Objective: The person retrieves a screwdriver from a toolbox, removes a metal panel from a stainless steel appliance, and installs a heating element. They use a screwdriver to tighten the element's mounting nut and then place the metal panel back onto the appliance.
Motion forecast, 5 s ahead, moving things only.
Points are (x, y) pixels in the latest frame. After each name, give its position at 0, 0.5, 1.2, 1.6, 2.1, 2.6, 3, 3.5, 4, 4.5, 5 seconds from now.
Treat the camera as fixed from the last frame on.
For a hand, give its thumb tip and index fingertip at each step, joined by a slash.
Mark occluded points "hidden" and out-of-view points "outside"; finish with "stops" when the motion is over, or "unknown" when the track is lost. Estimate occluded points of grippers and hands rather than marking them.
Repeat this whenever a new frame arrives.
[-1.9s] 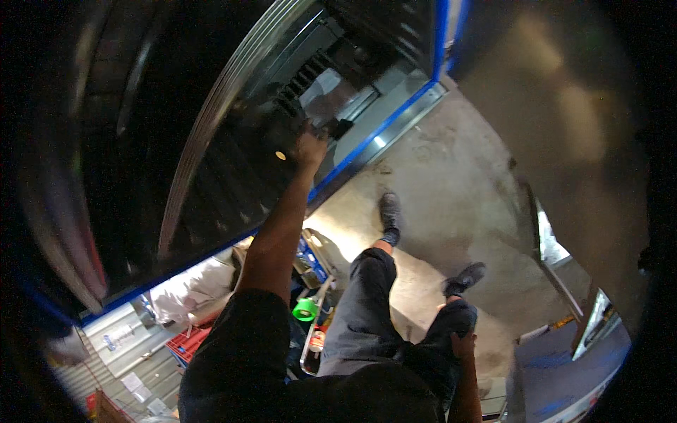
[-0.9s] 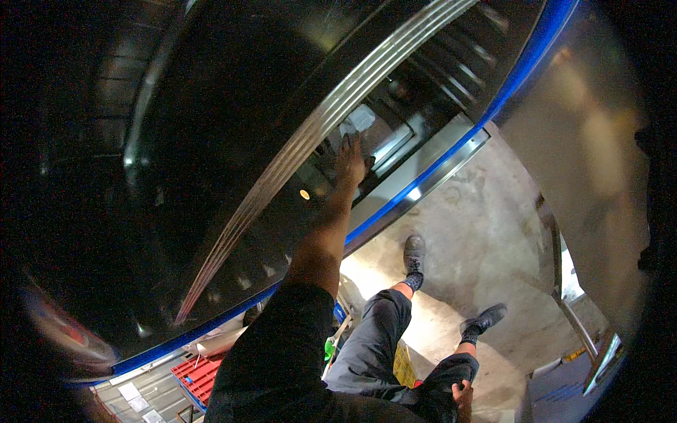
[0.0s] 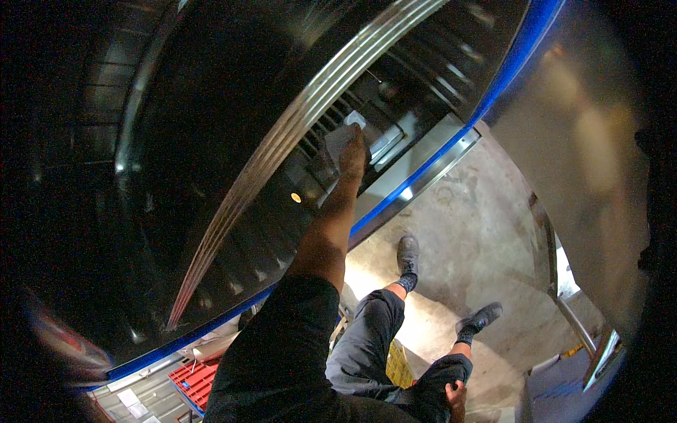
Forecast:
clear plastic bag with paper leaflet: (344, 135) (338, 139) (472, 360) (471, 373) (443, 413) outside outside hidden outside outside outside
left hand: (358, 137)/(350, 127) (333, 161)/(325, 155) (450, 347)/(445, 322) (429, 352)/(437, 340) (399, 408)/(412, 400) outside/(445, 419) outside outside outside outside outside
right hand: (446, 385)/(457, 381) (453, 382)/(461, 379) (492, 350)/(490, 333) (510, 355)/(501, 336) (522, 362)/(518, 329) outside/(455, 418) outside outside outside/(446, 412) outside outside

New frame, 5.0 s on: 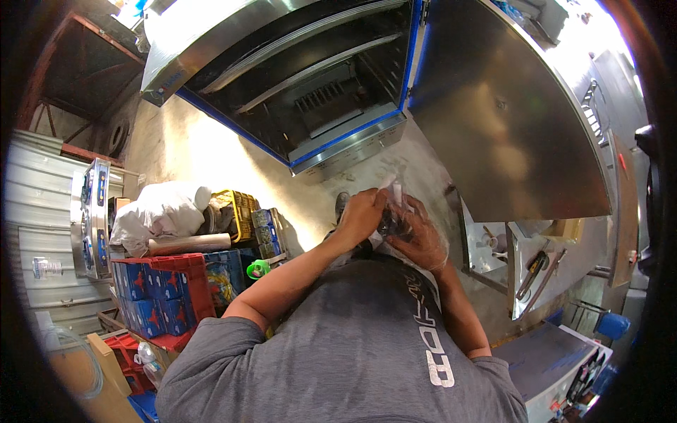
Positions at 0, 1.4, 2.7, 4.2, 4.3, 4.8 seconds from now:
clear plastic bag with paper leaflet: (404, 224) (265, 81) hidden hidden hidden hidden
black control knob: (389, 222) (417, 160) (391, 152) (387, 149) stops
left hand: (385, 191)/(378, 204) (256, 81)/(250, 84) (366, 115)/(356, 109) (372, 117)/(356, 114) (372, 117)/(356, 114) (379, 116)/(360, 111)
right hand: (389, 243)/(393, 204) (402, 186)/(413, 169) (397, 156)/(392, 157) (390, 147)/(387, 148) stops

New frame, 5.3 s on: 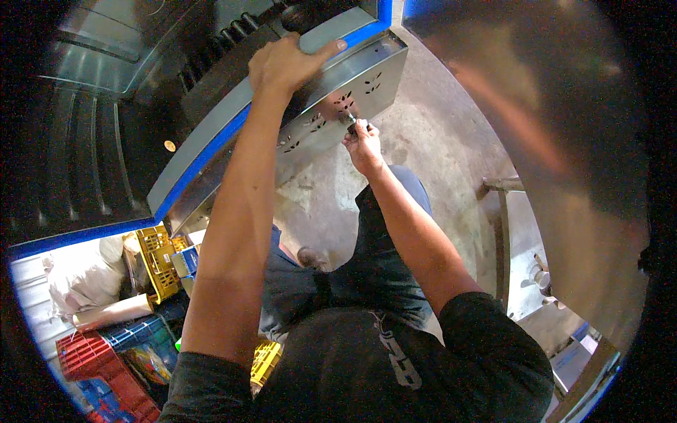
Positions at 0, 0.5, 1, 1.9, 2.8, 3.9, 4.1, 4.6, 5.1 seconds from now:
stainless steel steamer cabinet with blue seal: (159, 95) (159, 95) (159, 95) (159, 95) (159, 95) outside hidden hidden hidden
left hand: (346, 51)/(291, 45) (344, 50)/(292, 48) (343, 51)/(292, 48) (346, 49)/(295, 48) (319, 79)/(292, 46) unknown
right hand: (358, 119)/(359, 122) (354, 118)/(360, 121) (352, 114)/(358, 118) (394, 115)/(367, 105) (320, 167)/(318, 183) unknown

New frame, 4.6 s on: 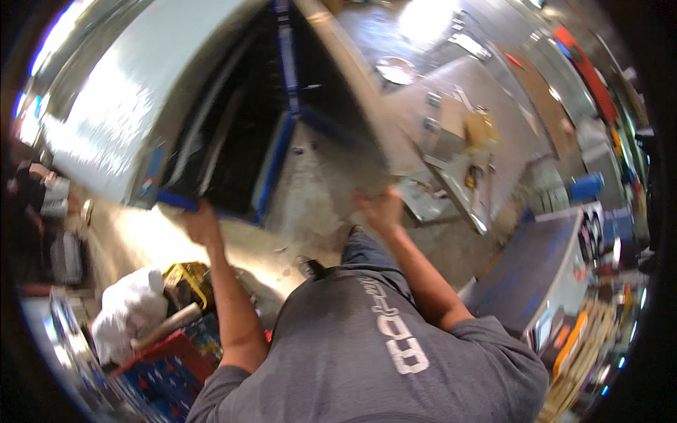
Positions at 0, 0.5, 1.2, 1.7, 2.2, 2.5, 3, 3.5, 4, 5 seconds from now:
stainless steel cabinet door: (344, 116) (322, 133) (334, 162) (351, 180) (359, 189) stops
stainless steel steamer cabinet with blue seal: (196, 122) (233, 141) (253, 214) (269, 230) stops
small cardboard box: (480, 129) (480, 129) (480, 129) (480, 129) (480, 129) (477, 128) (514, 128) (503, 138) (502, 131) (509, 141)
folded sheet metal housing with pipe stubs: (444, 127) (444, 127) (444, 127) (444, 127) (444, 127) (444, 127) (444, 127) (445, 138) (461, 136) (436, 119)
left hand: (200, 195)/(185, 212) (210, 250)/(192, 264) (239, 309)/(225, 330) (337, 324)/(320, 326) (454, 253)/(442, 254) (470, 215)/(460, 213) (461, 139)/(437, 116) (462, 140)/(440, 121) (457, 154)/(441, 144) (428, 126)/(426, 129)
right hand: (357, 194)/(369, 190) (381, 215)/(394, 194) (408, 256)/(417, 231) (440, 266)/(431, 247) (491, 152)/(496, 126) (480, 140)/(464, 111) (524, 130)/(524, 110) (509, 134)/(511, 117) (506, 133)/(509, 117) (509, 142)/(517, 124)

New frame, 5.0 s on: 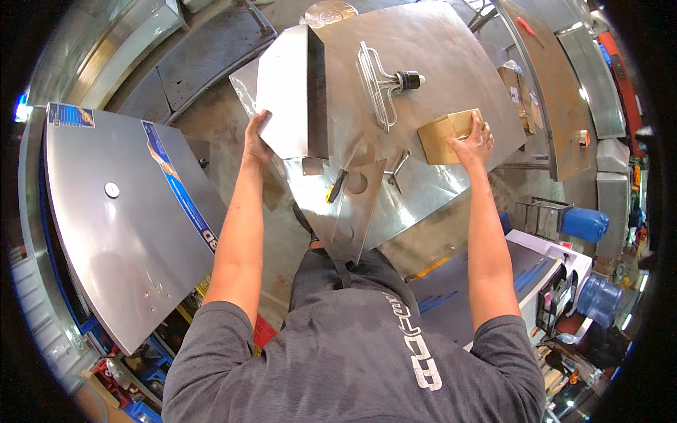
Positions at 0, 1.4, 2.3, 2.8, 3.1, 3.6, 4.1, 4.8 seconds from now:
stainless steel cabinet door: (132, 211) (132, 211) (166, 184) (172, 166) (167, 157) (189, 146) (170, 139) (170, 132)
stainless steel steamer cabinet with blue seal: (85, 233) (85, 233) (85, 233) (94, 244) (74, 245) (72, 220) (65, 209) (68, 198)
folded sheet metal housing with pipe stubs: (293, 95) (319, 140) hidden hidden hidden hidden (339, 100) (339, 100)
left hand: (261, 111)/(275, 110) (262, 280)/(258, 276) (225, 312)/(220, 311) (99, 300)/(93, 306) (95, 290)/(90, 299) (83, 270)/(78, 279) (51, 205)/(53, 197) (53, 187)/(54, 184)
right hand: (449, 138)/(475, 112) (250, 198)/(251, 152) (149, 301)/(129, 294) (176, 310)/(151, 303) (151, 312)/(135, 304) (158, 274)/(146, 270) (132, 282)/(134, 272) (125, 277)/(124, 266)

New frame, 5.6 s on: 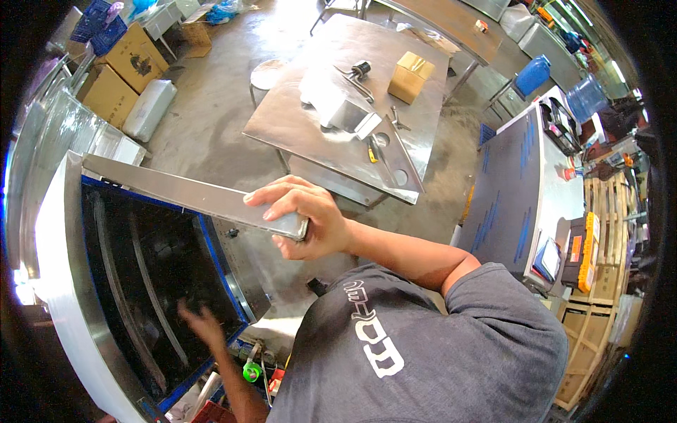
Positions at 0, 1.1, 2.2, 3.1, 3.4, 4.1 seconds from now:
stainless steel cabinet door: (196, 196) (175, 260) stops
folded sheet metal housing with pipe stubs: (336, 104) (336, 104) (284, 98) stops
looped heating element with black cap: (355, 78) (355, 78) (355, 78) (395, 56) (426, 111) (432, 133)
left hand: (202, 308)/(182, 300) (316, 129)/(289, 135) (296, 93)/(266, 79) (396, 57)/(386, 34) (437, 113)/(434, 80) (424, 147)/(419, 120)
right hand: (280, 234)/(273, 218) (414, 163)/(413, 162) (400, 137)/(397, 134) (413, 99)/(393, 107) (433, 116)/(409, 124) (439, 151)/(424, 139)

